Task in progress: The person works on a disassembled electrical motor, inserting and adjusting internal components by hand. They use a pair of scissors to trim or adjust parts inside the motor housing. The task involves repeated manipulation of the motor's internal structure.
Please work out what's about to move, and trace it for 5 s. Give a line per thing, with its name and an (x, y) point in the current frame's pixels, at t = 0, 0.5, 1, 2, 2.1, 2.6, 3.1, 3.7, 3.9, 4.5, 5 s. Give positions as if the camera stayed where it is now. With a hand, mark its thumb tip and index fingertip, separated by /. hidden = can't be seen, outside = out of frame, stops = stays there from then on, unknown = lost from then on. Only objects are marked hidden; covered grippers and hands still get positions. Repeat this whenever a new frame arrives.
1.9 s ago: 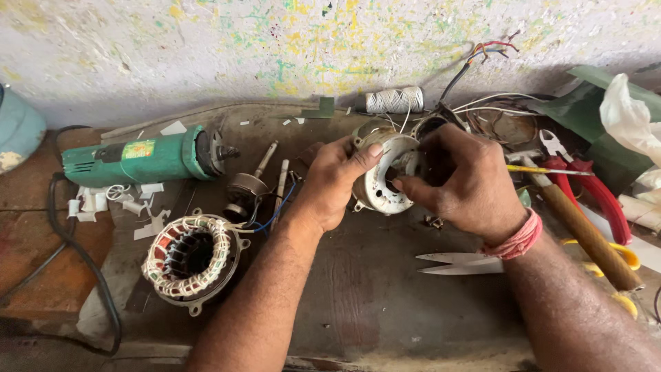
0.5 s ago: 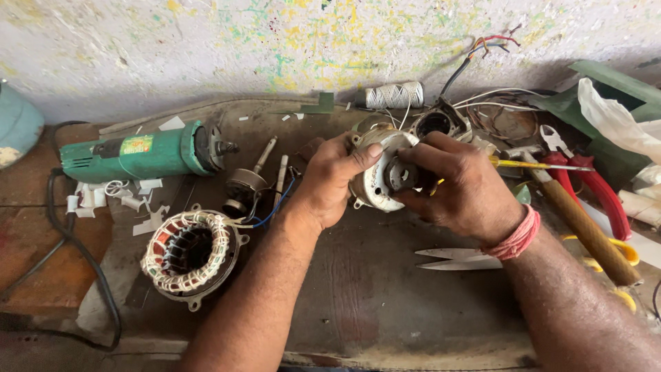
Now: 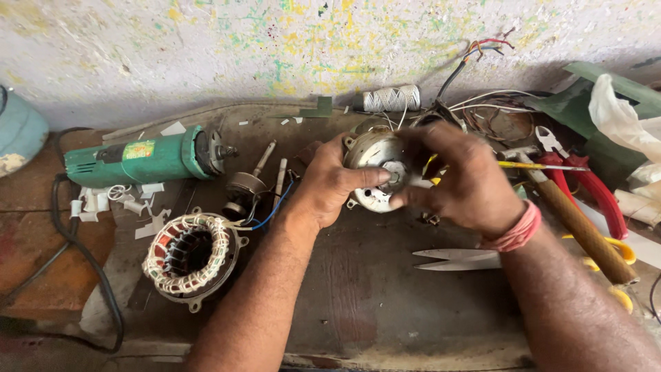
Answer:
round metal motor end cover: (380, 172) (385, 148) (391, 149) (398, 179) (398, 180) (400, 180) (399, 183) (396, 180) stops
left hand: (385, 176)/(385, 139) (368, 170)/(368, 120) (374, 174)/(371, 122) (403, 206)/(400, 149) (397, 204)/(401, 160) (393, 208)/(406, 168) (378, 189)/(399, 180) (396, 203)/(413, 162) (392, 205)/(405, 162) (379, 203)/(413, 171) (374, 197)/(405, 170)
right hand: (392, 204)/(395, 134) (405, 182)/(429, 89) (406, 182)/(416, 107) (411, 148)/(401, 146) (410, 149)/(400, 148) (410, 150)/(401, 149) (413, 138)/(411, 154) (409, 139)/(414, 155) (409, 140)/(410, 154) stops

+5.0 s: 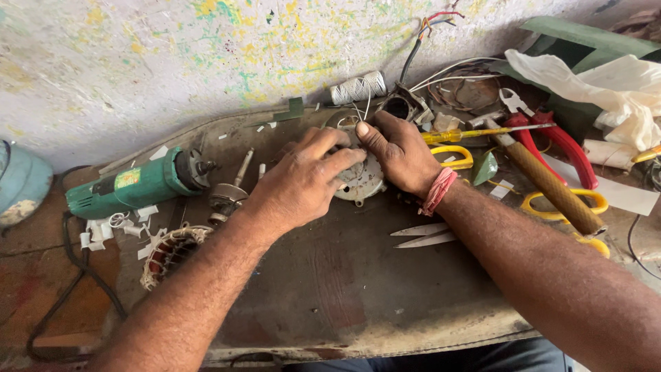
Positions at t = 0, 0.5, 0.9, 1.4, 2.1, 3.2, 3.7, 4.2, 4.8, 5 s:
round metal motor end cover: (356, 167) (356, 167) (357, 167) (357, 167) (354, 167) (349, 174) (353, 187) (346, 174) (342, 168) (342, 169)
small steel ball bearing: hidden hidden hidden hidden (345, 168) (280, 183) (351, 154) (355, 170) hidden hidden
left hand: (339, 186)/(362, 156) (345, 181)/(362, 155) (335, 182)/(360, 156) (339, 179)/(363, 162) (337, 187)/(347, 156) (287, 197)/(280, 170) (331, 150)/(325, 128) (332, 143)/(319, 137) (318, 140)/(332, 134) (318, 138)/(333, 134)
right hand: (359, 126)/(370, 141) (361, 125)/(370, 140) (361, 126)/(371, 142) (360, 126)/(373, 142) (360, 128)/(374, 140) (369, 208)/(362, 193) (359, 180)/(344, 144) (365, 192)/(351, 155) (347, 186)/(343, 156) (346, 183)/(346, 156)

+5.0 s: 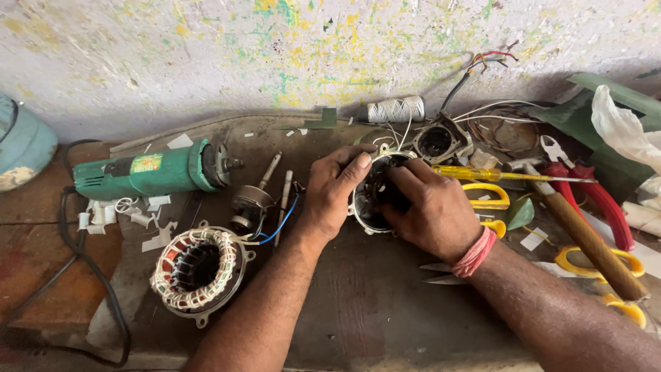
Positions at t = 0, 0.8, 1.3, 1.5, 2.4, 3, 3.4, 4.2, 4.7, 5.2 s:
round metal motor end cover: (382, 192) (397, 194) (396, 197) (396, 197) (400, 200) (397, 193) (393, 193) (398, 242) stops
left hand: (366, 157)/(376, 153) (362, 162)/(384, 139) (368, 163)/(379, 182) (364, 160)/(365, 191) (369, 164)/(367, 190) (383, 193)/(383, 165) (383, 203)/(370, 170) (389, 239)/(385, 212) (372, 247)/(391, 220) (379, 254)/(402, 229)
right hand: (383, 206)/(389, 180) (391, 210)/(395, 176) (390, 216)/(394, 182) (389, 214)/(388, 184) (390, 219)/(387, 182) (388, 212)/(396, 183) (390, 209)/(396, 182) (474, 203)/(477, 196) (464, 219)/(466, 209) (450, 226)/(457, 215)

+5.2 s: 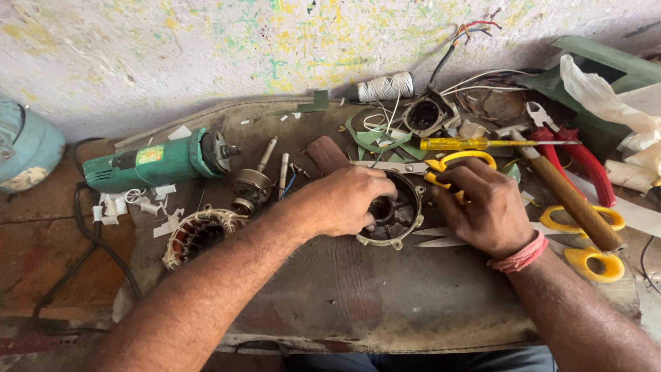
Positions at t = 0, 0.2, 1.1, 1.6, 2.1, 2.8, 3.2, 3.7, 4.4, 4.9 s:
round metal motor end cover: (387, 209) (387, 209) (384, 207) (379, 205) (383, 201) (408, 208) (405, 208) (406, 206) (376, 203) (376, 203)
small steel ball bearing: (381, 208) (380, 207) (377, 208) (377, 206) (379, 203) (403, 211) (400, 210) (402, 210) (373, 203) (373, 206)
wooden-handled hammer: (566, 192) (566, 192) (566, 192) (566, 192) (566, 192) (566, 192) (566, 192) (566, 192) (573, 184) (651, 92)
left hand: (372, 223)/(392, 198) (372, 225)/(389, 198) (380, 217)/(407, 180) (377, 202)/(339, 181) (376, 197)/(331, 161) (396, 203)/(382, 178) (403, 206)/(377, 174) (399, 204)/(375, 191) (367, 203)/(356, 166) (376, 192)/(360, 156)
right hand: (436, 190)/(441, 179) (430, 217)/(424, 182) (427, 228)/(420, 194) (403, 265)/(389, 212) (409, 254)/(387, 213) (408, 206)/(402, 167) (406, 198)/(404, 177) (409, 196)/(407, 174) (536, 173)/(554, 136) (644, 109)/(629, 90)

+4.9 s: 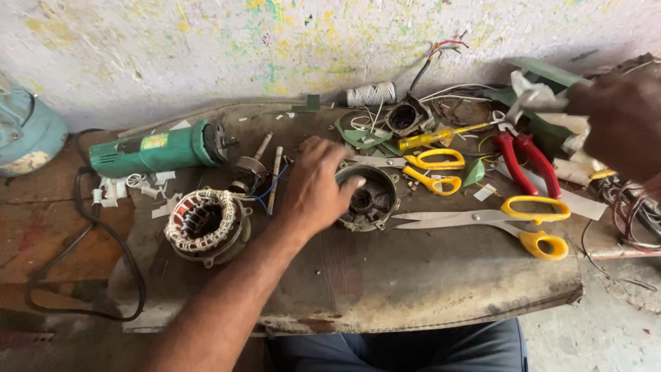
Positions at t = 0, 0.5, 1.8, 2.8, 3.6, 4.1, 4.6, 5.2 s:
wooden-handled hammer: (578, 112) (434, 206) (426, 202) (449, 223) (435, 229) (427, 230) (437, 223) (447, 214)
left hand: (364, 186)/(351, 155) (360, 219)/(354, 193) (360, 221)/(353, 189) (350, 210)/(361, 186) (346, 212)/(364, 186) (341, 213)/(357, 198) (348, 211)/(365, 191) (336, 221)/(361, 196)
right hand: (574, 125)/(563, 110) (425, 208)/(409, 179) (416, 207)/(399, 179) (436, 233)/(426, 190) (423, 244)/(407, 200) (413, 243)/(397, 206) (429, 229)/(420, 192) (442, 216)/(441, 182)

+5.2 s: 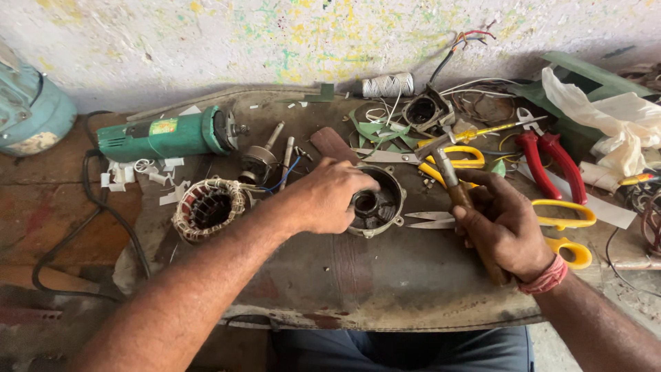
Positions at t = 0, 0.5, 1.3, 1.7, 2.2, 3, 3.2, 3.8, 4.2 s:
round metal motor end cover: (371, 200) (369, 200) (370, 200) (371, 201) (370, 201) (370, 191) (371, 173) (382, 178) (383, 175)
small steel ball bearing: (365, 202) (366, 199) (366, 201) (366, 202) (364, 202) (365, 189) (366, 170) (380, 179) (379, 176)
wooden-handled hammer: (466, 212) (439, 241) (437, 237) (439, 228) (429, 233) (460, 207) (467, 195) (486, 192) (486, 192)
left hand: (347, 213)/(374, 189) (356, 213)/(372, 192) (356, 211)/(372, 171) (360, 211)/(373, 168) (356, 211)/(366, 173) (353, 163)/(337, 152) (352, 153)/(339, 148) (369, 183)/(358, 145) (372, 180)/(362, 149)
right hand: (460, 213)/(459, 177) (428, 247)/(420, 210) (417, 224)/(415, 207) (414, 220)/(410, 205) (410, 223)/(408, 207) (459, 221)/(445, 181) (467, 208)/(449, 175) (390, 182)/(409, 128) (392, 182)/(432, 127)

